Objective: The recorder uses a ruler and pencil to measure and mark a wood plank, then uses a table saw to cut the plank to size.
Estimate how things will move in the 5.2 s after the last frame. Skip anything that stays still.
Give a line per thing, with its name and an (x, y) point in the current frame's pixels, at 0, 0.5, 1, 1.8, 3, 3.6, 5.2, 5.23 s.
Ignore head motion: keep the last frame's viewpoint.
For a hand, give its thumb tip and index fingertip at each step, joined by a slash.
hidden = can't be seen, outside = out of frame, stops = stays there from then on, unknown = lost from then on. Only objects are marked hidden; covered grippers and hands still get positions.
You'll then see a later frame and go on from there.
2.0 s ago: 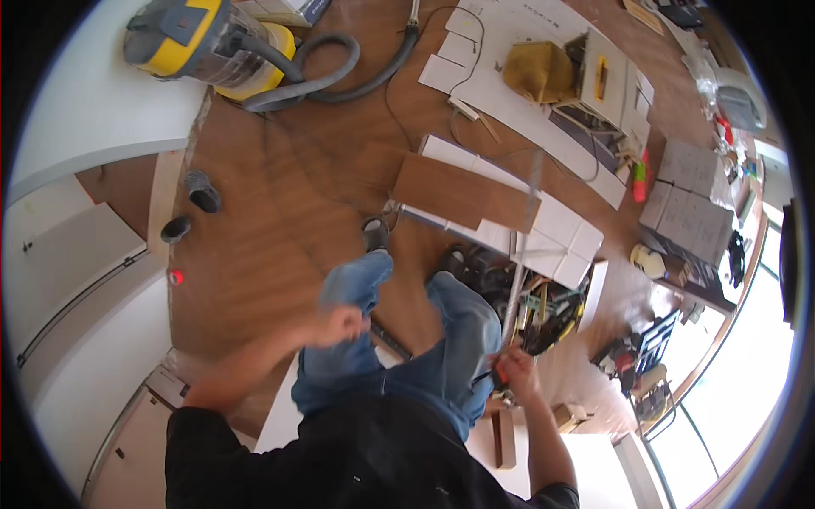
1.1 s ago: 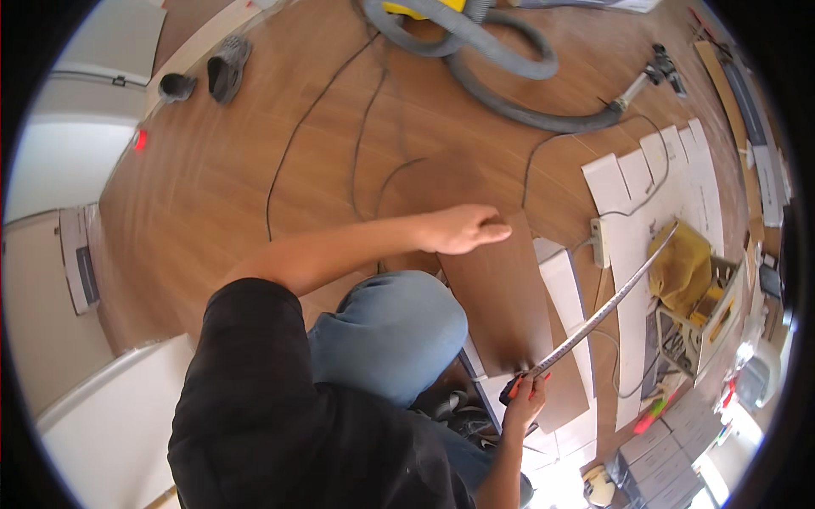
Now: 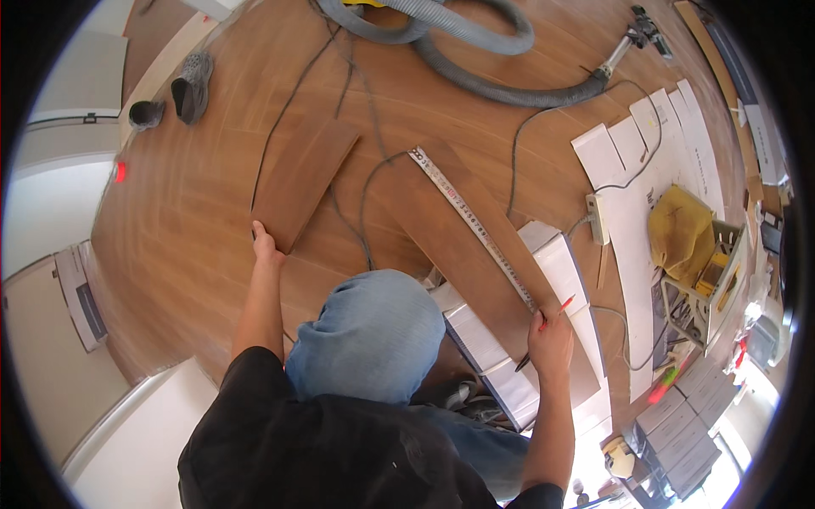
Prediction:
long brown wood plank: (478, 248) (484, 278) (483, 258) stops
orange tape measure: (542, 330) (548, 328) (585, 434) (579, 427) (575, 412) stops
red pencil: (560, 309) (563, 313) (595, 425) (591, 422) (607, 420) (551, 348) stops
left hand: (253, 220)/(269, 219) (400, 171)/(397, 148) (415, 102)/(410, 89) (559, 328)/(565, 324) (530, 249)/(538, 249) stops
right hand: (539, 312)/(540, 313) (539, 319)/(538, 319) (581, 428)/(579, 424) (574, 419)/(578, 416) (615, 417)/(608, 403) (548, 330)/(555, 333) stops

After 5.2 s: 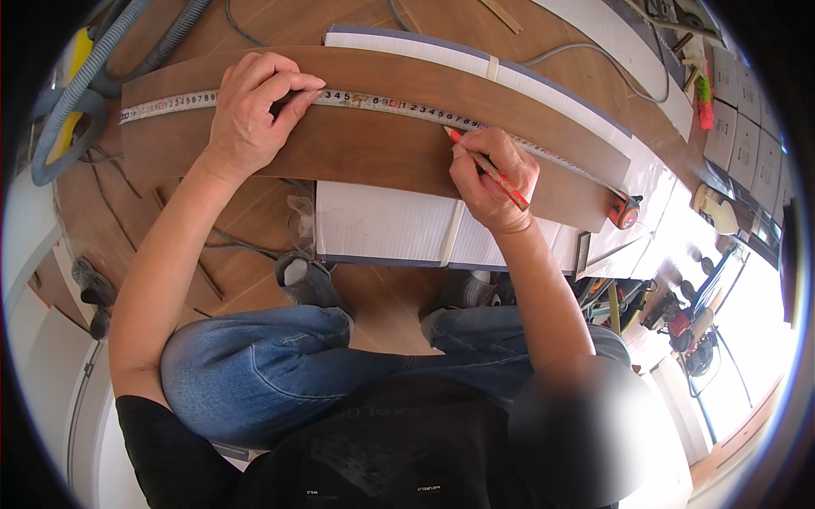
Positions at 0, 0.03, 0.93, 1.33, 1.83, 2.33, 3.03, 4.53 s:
orange tape measure: (624, 213) (624, 213) (624, 213) (624, 213) (623, 207) (622, 205) (661, 234) (650, 235)
red pencil: (488, 169) (488, 169) (487, 170) (486, 168) (633, 202) (645, 202) (663, 224) (416, 232)
steel try square: (611, 252) (611, 252) (611, 252) (611, 252) (611, 252) (611, 252) (611, 252) (437, 110)
right hand: (464, 146)/(468, 149) (465, 146)/(468, 150) (463, 147)/(468, 151) (464, 148)/(467, 149) (615, 181)/(622, 164) (614, 208)/(635, 187) (659, 215)/(665, 227) (413, 231)/(409, 202)

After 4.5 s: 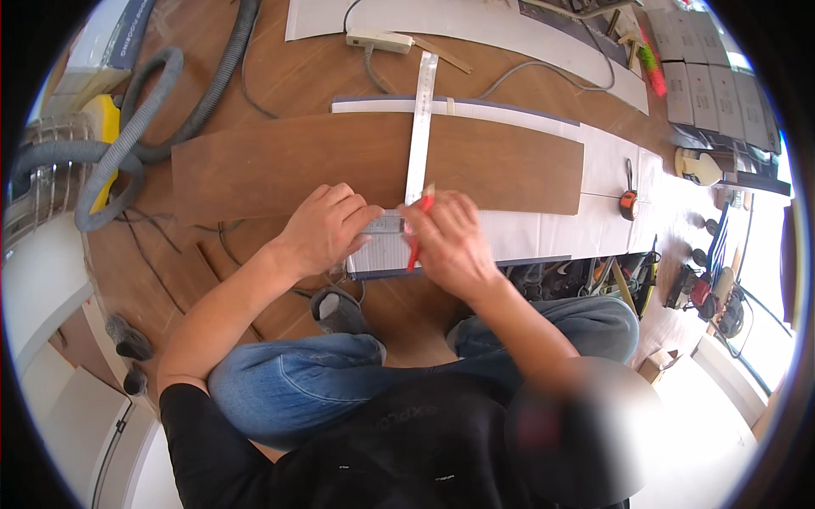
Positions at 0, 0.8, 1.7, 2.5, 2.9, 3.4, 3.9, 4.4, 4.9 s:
short brown wood plank: hidden hidden hidden hidden hidden hidden (207, 292) (204, 307) (303, 66)
red pencil: (419, 232) (530, 192) (462, 168) (441, 144) (436, 145) (512, 96) (439, 145) (664, 119) (611, 162)
steel try square: (419, 146) (412, 146) (418, 145) hidden hidden (367, 155) (300, 259) stops
left hand: (363, 238)/(373, 218) (384, 232)/(411, 186) (386, 235)/(418, 185) unknown
right hand: (417, 233)/(409, 209) (501, 172)/(505, 148) (458, 171)/(459, 160) (439, 156)/(442, 136) (435, 160)/(437, 140) (500, 138)/(498, 118) (431, 193)/(421, 167) (640, 143)/(647, 122) (586, 180)/(592, 164)

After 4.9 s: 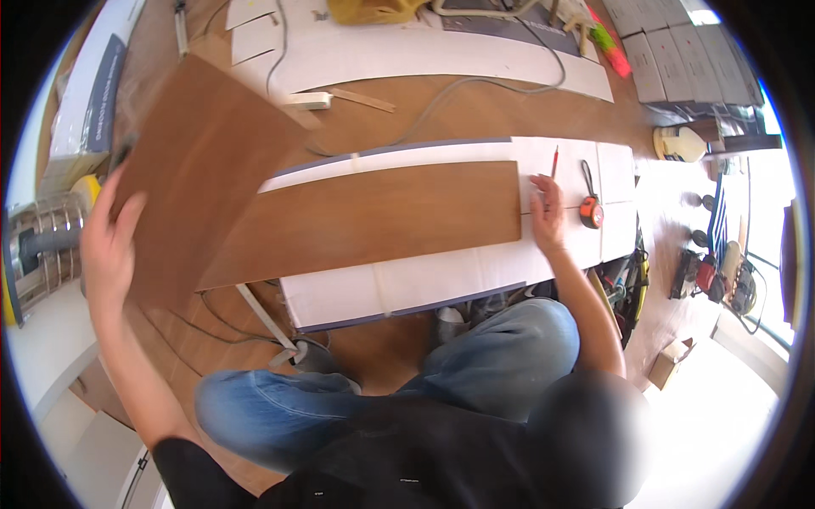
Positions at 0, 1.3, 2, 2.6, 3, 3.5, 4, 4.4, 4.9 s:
short brown wood plank: (201, 172) (415, 126) (414, 128) (412, 120) (411, 117) (409, 119) (408, 121) (395, 124) (392, 127)
red pencil: (554, 167) (547, 170) (496, 117) (522, 99) (531, 100) (529, 99) (530, 90) (436, 58) (439, 51)
left hand: (128, 206)/(122, 181) (373, 115)/(370, 75) (363, 134)/(332, 123) (346, 138)/(311, 90) (348, 137)/(317, 89) (347, 139)/(318, 88) (342, 137)/(316, 87) stops
right hand: (528, 193)/(533, 174) (520, 196)/(527, 175) (477, 106)/(485, 114) (495, 111)/(513, 104) (499, 116)/(520, 106) (498, 116)/(517, 105) (498, 102)/(518, 93) (434, 73)/(445, 77) (434, 69)/(450, 77)

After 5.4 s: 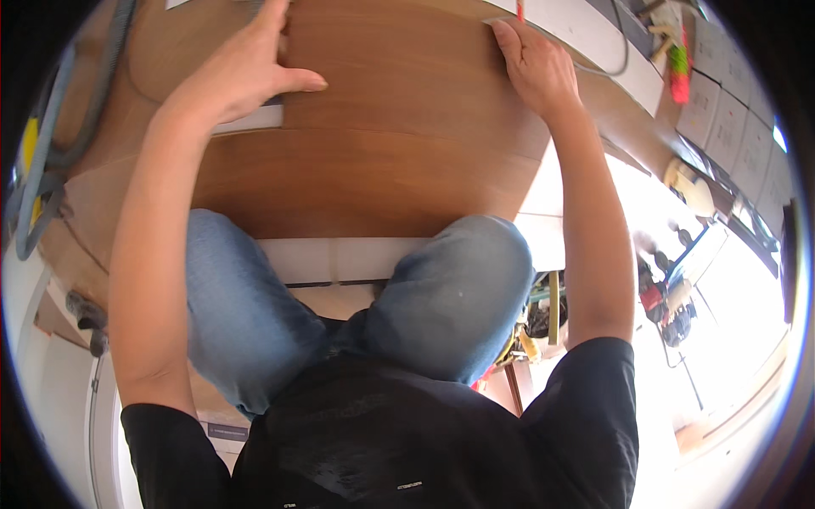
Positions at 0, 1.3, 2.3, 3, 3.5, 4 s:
short brown wood plank: (407, 70) (413, 64) (427, 69) stops
red pencil: (521, 10) (553, 20) hidden (582, 193) stops
steel try square: hidden hidden (216, 217) (123, 391) (504, 167) (505, 163)
left hand: (318, 84)/outside (322, 94)/outside (231, 266)/(223, 252) (145, 387)/(121, 368) (447, 248)/(471, 232) (448, 245)/(471, 233)
right hand: (497, 24)/(504, 32) (521, 47)/(526, 45) (647, 226)/(658, 209) (554, 204)/(564, 191) stops

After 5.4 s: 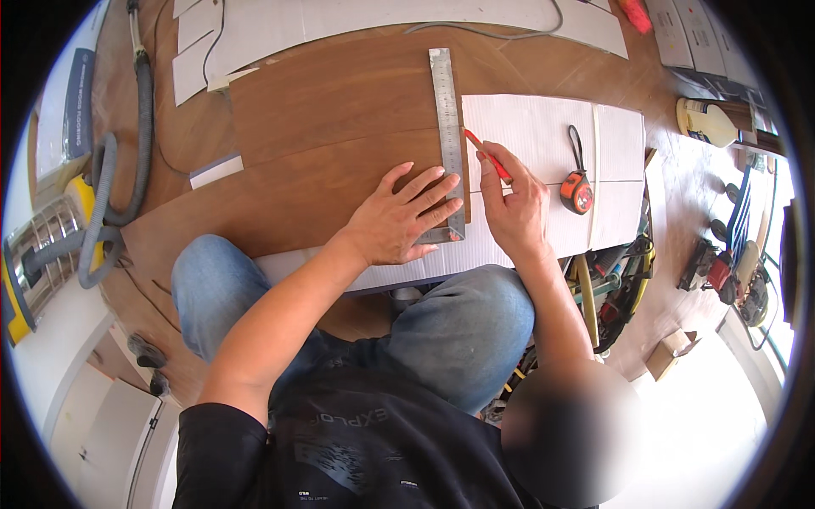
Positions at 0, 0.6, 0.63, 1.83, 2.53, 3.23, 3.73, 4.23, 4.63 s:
red pencil: (488, 155) (487, 155) (486, 154) (485, 155) (486, 190) (491, 235) (492, 165) (479, 155) (512, 244)
right hand: (487, 162)/(486, 146) (485, 162)/(485, 145) (485, 162)/(485, 144) (485, 164)/(484, 145) (487, 194)/(485, 180) (496, 241)/(489, 228) (492, 179)/(492, 159) (479, 167)/(478, 153) (514, 249)/(507, 242)

